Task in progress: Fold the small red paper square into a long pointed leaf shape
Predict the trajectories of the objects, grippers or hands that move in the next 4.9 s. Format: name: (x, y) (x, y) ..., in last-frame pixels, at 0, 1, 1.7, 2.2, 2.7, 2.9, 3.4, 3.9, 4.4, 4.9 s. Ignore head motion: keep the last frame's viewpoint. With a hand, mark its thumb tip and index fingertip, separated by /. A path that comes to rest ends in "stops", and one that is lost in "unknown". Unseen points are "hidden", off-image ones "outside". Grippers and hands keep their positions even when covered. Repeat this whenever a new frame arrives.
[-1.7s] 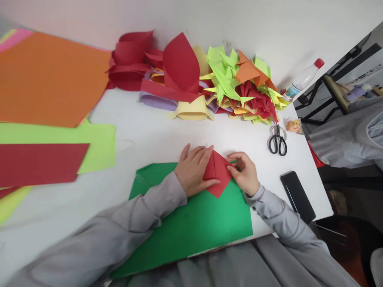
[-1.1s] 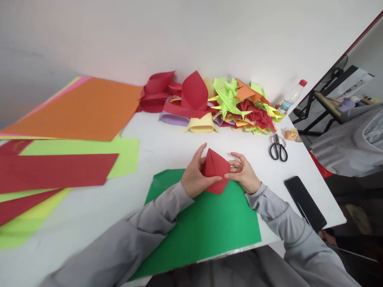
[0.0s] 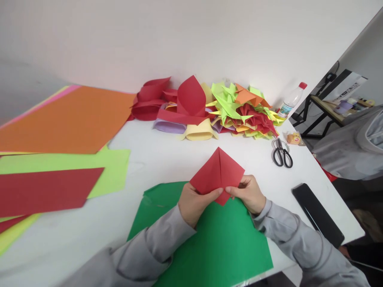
small red folded paper: (218, 175) (215, 175) (217, 178) (217, 183) (223, 191) (222, 193) stops
left hand: (224, 188)/(219, 178) (222, 188)/(217, 180) (223, 190)/(220, 182) (224, 192)/(223, 183) (226, 199)/(228, 187) (225, 201)/(227, 188) (228, 198)/(229, 189) (227, 197)/(227, 192) stops
right hand: (225, 190)/(227, 192) (229, 189)/(232, 192) (225, 195)/(229, 197) (227, 194)/(227, 191) (230, 185)/(227, 183) (233, 182)/(231, 183) (234, 176)/(239, 185) (237, 173)/(237, 186) (248, 163)/(240, 182) (245, 165)/(242, 183)

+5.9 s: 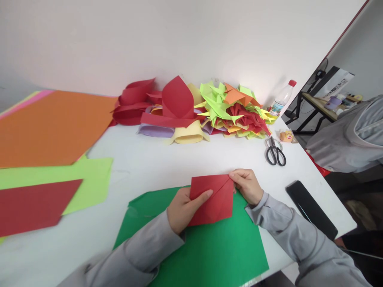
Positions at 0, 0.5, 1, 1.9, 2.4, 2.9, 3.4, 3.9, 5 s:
small red folded paper: (211, 199) (213, 199) (213, 196) (214, 206) (210, 201) (207, 201) (209, 202) (210, 197) (211, 182)
left hand: (216, 191)/(216, 194) (218, 200)/(218, 193) (215, 192)/(216, 193) (217, 194)/(221, 194) (211, 191)/(214, 187) (209, 188)/(209, 192) (210, 191)/(212, 192) (207, 186)/(207, 183) (211, 188)/(207, 180)
right hand: (229, 173)/(230, 185) (222, 190)/(221, 189) (230, 172)/(234, 189) (220, 194)/(229, 198) (226, 188)/(231, 189) (233, 184)/(232, 188) (227, 188)/(232, 192) (231, 182)/(236, 187) (226, 186)/(230, 186)

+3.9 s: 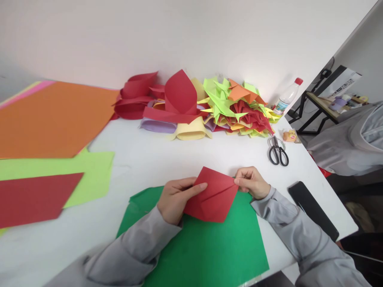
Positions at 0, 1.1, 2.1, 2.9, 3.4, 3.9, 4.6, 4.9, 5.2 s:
small red folded paper: (211, 195) (213, 180) (217, 183) (215, 184) (218, 172) (217, 168) (218, 201) (220, 203) (216, 208)
left hand: (209, 184)/(209, 181) (213, 186)/(208, 178) (219, 196)/(215, 176) (216, 198)/(214, 183) (215, 188)/(207, 169) (209, 181)/(206, 169) (213, 188)/(207, 197) (210, 188)/(213, 186) (206, 186)/(214, 179)
right hand: (233, 181)/(238, 186) (228, 185)/(232, 185) (225, 194)/(228, 195) (237, 181)/(241, 186) (239, 173)/(242, 180) (238, 172)/(236, 177) (228, 191)/(226, 190) (226, 187)/(223, 185) (223, 186)/(222, 188)

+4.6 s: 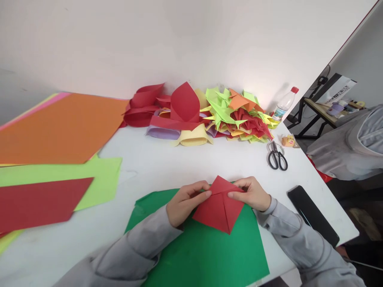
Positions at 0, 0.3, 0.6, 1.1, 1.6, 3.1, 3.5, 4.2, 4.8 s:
small red folded paper: (220, 205) (221, 207) (217, 212) (220, 214) (221, 216) (224, 213) (222, 214) (223, 211) (221, 213)
left hand: (214, 192)/(209, 201) (211, 192)/(214, 190) (208, 190)/(215, 184) (213, 199)/(216, 193) (213, 212)/(218, 203) (219, 226)/(225, 213) stops
right hand: (229, 195)/(227, 194) (226, 191)/(224, 190) (224, 191)/(223, 192) (227, 192)/(222, 195) (224, 205)/(224, 207) (235, 207)/(228, 208) (231, 203)/(224, 201) (235, 201)/(226, 199) (225, 204)/(223, 197)

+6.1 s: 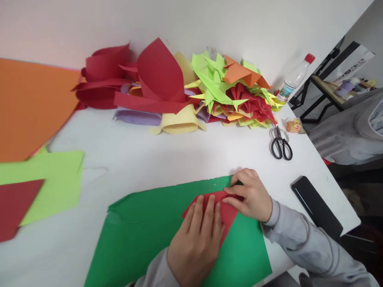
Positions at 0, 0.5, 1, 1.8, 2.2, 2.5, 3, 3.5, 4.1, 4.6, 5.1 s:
small red folded paper: (223, 212) (221, 216) (215, 235) (215, 254) (215, 253) (214, 254) (215, 261) (216, 245) (216, 244) (219, 238) (224, 235)
left hand: (219, 223)/(219, 205) (217, 214)/(215, 212) (215, 209)/(217, 222) (217, 231)/(185, 232) (214, 237)/(179, 234) (213, 234)/(179, 229) (218, 234)/(195, 238) (214, 221)/(180, 221) (212, 225)/(180, 226) (213, 227)/(178, 225) (217, 225)/(190, 229)
right hand: (223, 199)/(224, 194) (220, 203)/(225, 196) (219, 211)/(227, 217) (215, 231)/(244, 217) (218, 241)/(247, 215) (218, 234)/(243, 216) (214, 236)/(233, 230) (221, 224)/(245, 208) (223, 218)/(244, 208) (226, 216)/(248, 204) (226, 215)/(247, 205)

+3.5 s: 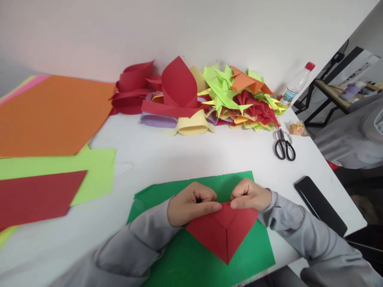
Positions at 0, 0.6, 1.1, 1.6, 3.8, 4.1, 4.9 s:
small red folded paper: (224, 229) (224, 228) (226, 224) (231, 222) (238, 197) (233, 205) (227, 213)
left hand: (223, 207)/(194, 208) (221, 210)/(193, 211) (222, 212)/(192, 211) (224, 213)/(201, 216) (232, 186)/(222, 187) (228, 189)/(220, 192) (227, 192)/(219, 203)
right hand: (228, 211)/(250, 201) (230, 206)/(249, 201) (233, 205)/(252, 198) (232, 205)/(251, 199) outside (238, 188)/(232, 180) (230, 192)/(232, 199)

